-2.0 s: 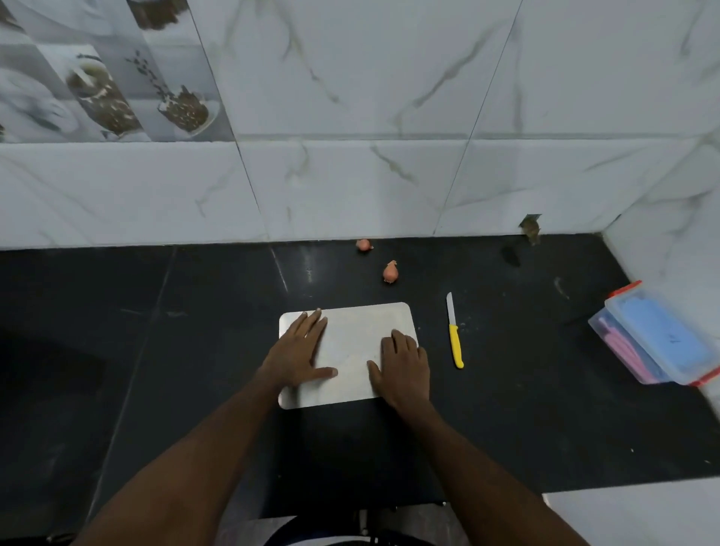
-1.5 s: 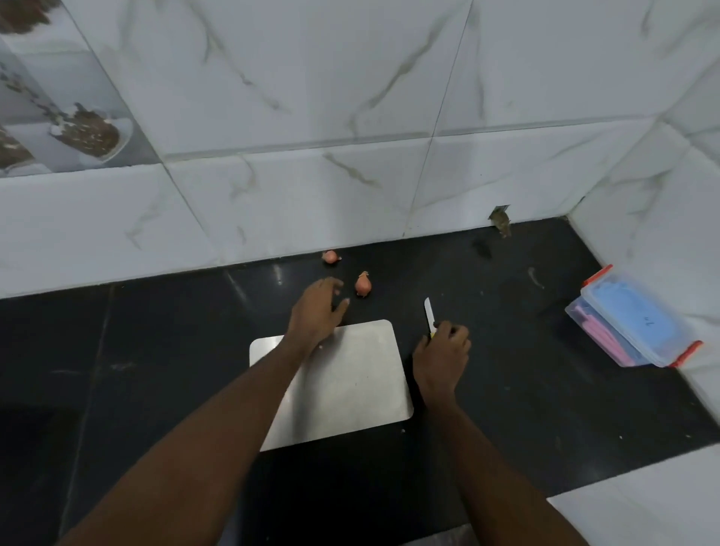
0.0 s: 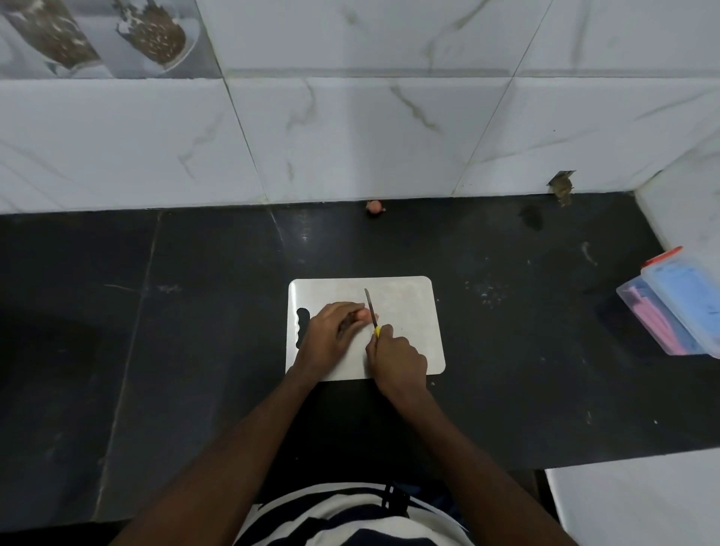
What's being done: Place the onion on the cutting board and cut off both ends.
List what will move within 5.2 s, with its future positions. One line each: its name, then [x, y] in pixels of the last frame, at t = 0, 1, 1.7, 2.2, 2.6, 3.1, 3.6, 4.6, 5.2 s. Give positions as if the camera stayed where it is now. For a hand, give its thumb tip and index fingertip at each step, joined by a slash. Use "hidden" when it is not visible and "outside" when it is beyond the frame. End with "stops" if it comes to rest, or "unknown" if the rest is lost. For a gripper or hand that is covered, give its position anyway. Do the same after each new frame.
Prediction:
yellow-handled knife: [375, 324] [373, 343] [370, 339] [383, 339] [455, 322] [391, 333] [371, 329] [367, 319] [374, 350]
onion end piece: hidden hidden [370, 314] [380, 311] [455, 300] stops
right hand: [377, 334]/[387, 337] [381, 363]/[385, 354] [386, 359]/[382, 357] [395, 362]/[394, 354] [456, 331]/[458, 342] [391, 340]/[398, 350] [374, 337]/[384, 345] [372, 330]/[377, 334] [387, 367]/[388, 369]

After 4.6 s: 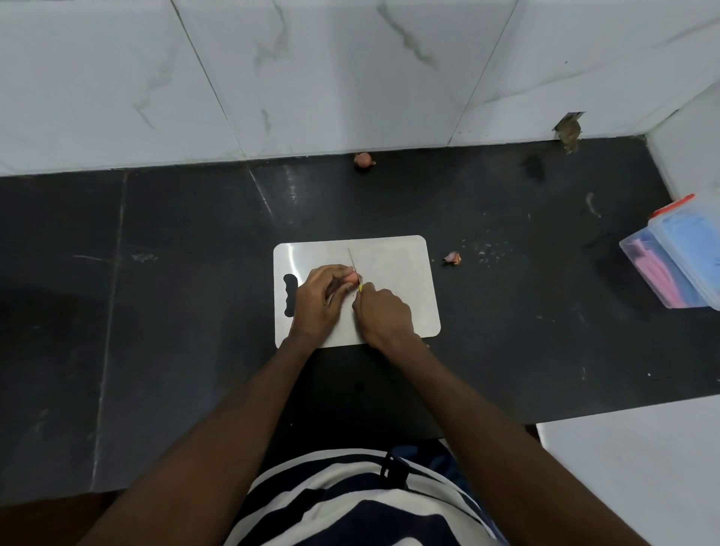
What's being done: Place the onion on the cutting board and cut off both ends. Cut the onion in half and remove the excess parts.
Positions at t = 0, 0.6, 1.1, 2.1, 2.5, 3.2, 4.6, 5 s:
yellow-handled knife: [359, 283] [367, 315] [392, 302] [438, 265] [478, 234] [410, 269] [393, 285] [387, 281]
small red onion: [350, 279] [345, 283] [335, 280] [321, 275] stops
small red onion: [363, 161] [363, 161] [363, 161] [363, 161] [363, 161] [363, 161] [374, 272] [373, 274]
onion end piece: hidden [357, 281] [384, 266] [446, 256] stops
left hand: [348, 281]/[349, 273] [347, 288]/[347, 277] [342, 287]/[339, 267] [421, 271]/[417, 251] [389, 270]/[382, 252] [342, 257]/[321, 237] [376, 277]/[376, 264] [372, 276]/[371, 267]
right hand: [364, 294]/[369, 298] [380, 332]/[382, 334] [401, 317]/[404, 320] [423, 270]/[414, 278] [461, 240]/[464, 251] [417, 277]/[414, 266] [394, 292]/[399, 305] [388, 289]/[395, 298]

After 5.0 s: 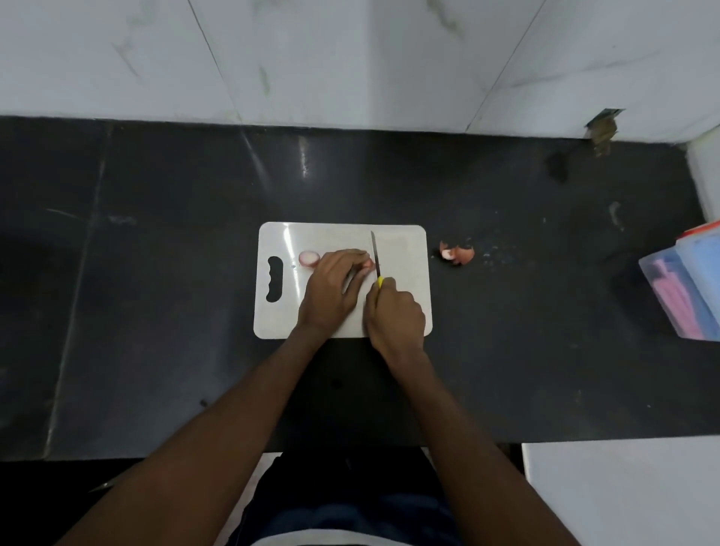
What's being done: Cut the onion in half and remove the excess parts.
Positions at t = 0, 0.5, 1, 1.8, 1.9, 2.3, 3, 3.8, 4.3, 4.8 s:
yellow-handled knife: [379, 275] [373, 278] [369, 280] [373, 293] [374, 293] [442, 277] [393, 282] [381, 278] [376, 263] [377, 284]
onion end piece: hidden hidden hidden [370, 258] [370, 258] [435, 248] stops
left hand: [364, 267]/[364, 257] [360, 266]/[360, 260] [355, 259]/[352, 258] [356, 267]/[352, 247] [357, 265]/[352, 241] [362, 263]/[361, 257] [366, 266]/[361, 255] stops
right hand: [379, 284]/[386, 294] [375, 289]/[383, 300] [374, 296]/[378, 297] [379, 312]/[382, 314] [381, 309]/[384, 314] [445, 287]/[445, 298] [393, 290]/[399, 302] [381, 286]/[390, 296] [380, 280]/[386, 282] [383, 307]/[388, 302]

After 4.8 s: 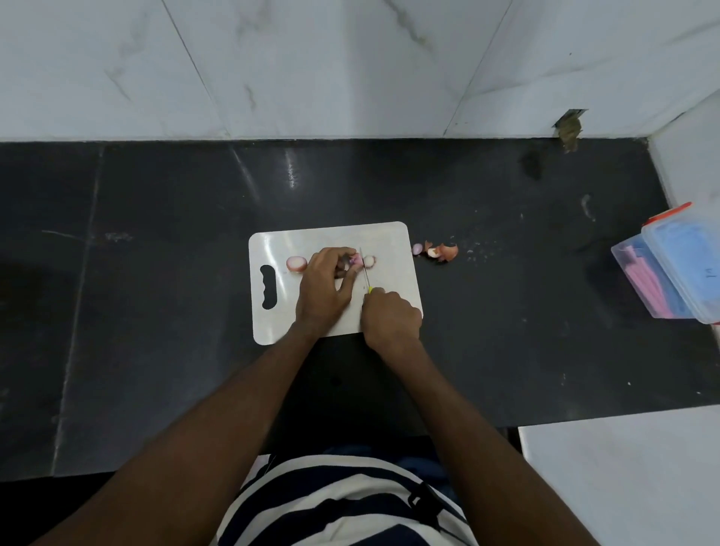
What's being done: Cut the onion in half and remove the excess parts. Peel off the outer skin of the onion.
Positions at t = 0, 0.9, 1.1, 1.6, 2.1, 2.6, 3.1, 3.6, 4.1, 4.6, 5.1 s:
yellow-handled knife: [368, 285] [372, 302] [373, 303] [399, 292] [473, 273] [398, 336] [401, 340] [405, 327] [422, 321] [428, 323] [414, 321]
small red onion: [354, 261] [350, 262] [348, 260] [345, 258] [372, 253] [376, 278] [375, 281] [378, 282] [384, 280] stops
onion end piece: [370, 261] [370, 261] [370, 261] [394, 255] [431, 239] stops
left hand: [356, 264]/[353, 254] [347, 269]/[348, 248] [346, 262]/[346, 251] [345, 255]/[343, 246] [362, 252]/[373, 242] [375, 285]/[385, 256] [365, 283]/[375, 264] [374, 281]/[378, 265] [370, 280]/[380, 265] [379, 285]/[382, 265] [377, 277]/[378, 262]
right hand: [375, 306]/[379, 302] [380, 322]/[382, 318] [382, 322]/[384, 318] [406, 315]/[407, 309] [461, 279]/[465, 294] [392, 309]/[384, 325] [395, 310]/[398, 328] [399, 304]/[408, 322] [410, 295]/[413, 317] [420, 297]/[415, 308] [407, 295]/[403, 306]

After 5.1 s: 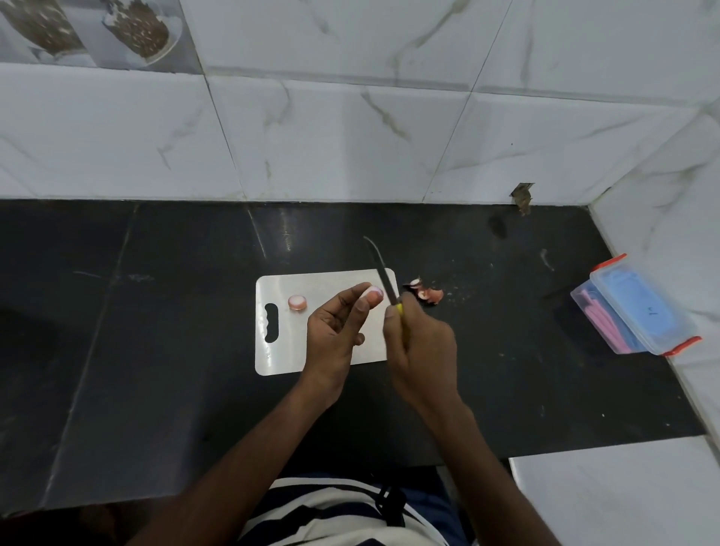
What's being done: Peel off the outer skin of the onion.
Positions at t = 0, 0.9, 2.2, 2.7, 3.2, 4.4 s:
yellow-handled knife: [396, 302] [402, 290] [391, 296] [413, 288] stops
small red onion: [372, 297] [362, 286] [351, 304] [367, 289] [368, 286] [392, 308]
left hand: [369, 295]/[370, 287] [358, 278]/[372, 277] [349, 305]/[343, 301] [349, 297]/[349, 293] [341, 292]/[354, 297] [383, 313]/[381, 303]
right hand: [393, 306]/[391, 319] [402, 299]/[396, 319] [376, 304]/[384, 300] [361, 294]/[360, 286] [364, 295]/[364, 284] [386, 303]/[381, 308]

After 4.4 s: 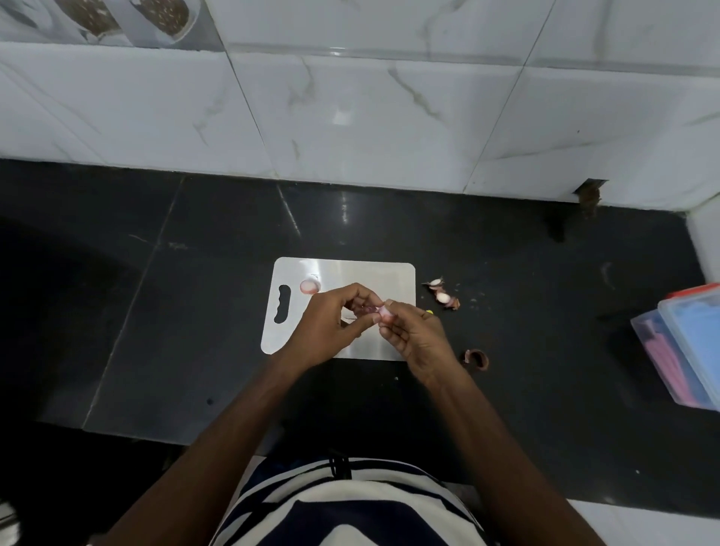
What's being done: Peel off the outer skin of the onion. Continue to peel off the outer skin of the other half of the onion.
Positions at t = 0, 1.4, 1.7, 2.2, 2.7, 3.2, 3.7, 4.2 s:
yellow-handled knife: [394, 314] [394, 314] [394, 314] [394, 314] [394, 314] [394, 314] [367, 309] [346, 308]
small red onion: [309, 287] [309, 287] [309, 287] [309, 287] [309, 289] [310, 289] [318, 295] [321, 297]
small red onion: [385, 313] [573, 432] [525, 365] [461, 275] [431, 290] [354, 285] stops
curled onion skin: [476, 359] [443, 293] [441, 293] [442, 300] stops
left hand: [378, 316]/[377, 305] [454, 302]/[454, 287] [453, 308]/[448, 270] [431, 301]/[430, 271] [313, 286]/[308, 272] [315, 298]/[306, 278] [323, 301]/[314, 287] [321, 302]/[320, 285]
right hand: [385, 305]/[381, 309] [527, 358]/[526, 356] [546, 424]/[557, 436] [460, 281]/[461, 283] [429, 299]/[427, 287] [350, 295]/[356, 282] [399, 324]/[391, 306] [400, 325]/[395, 318]

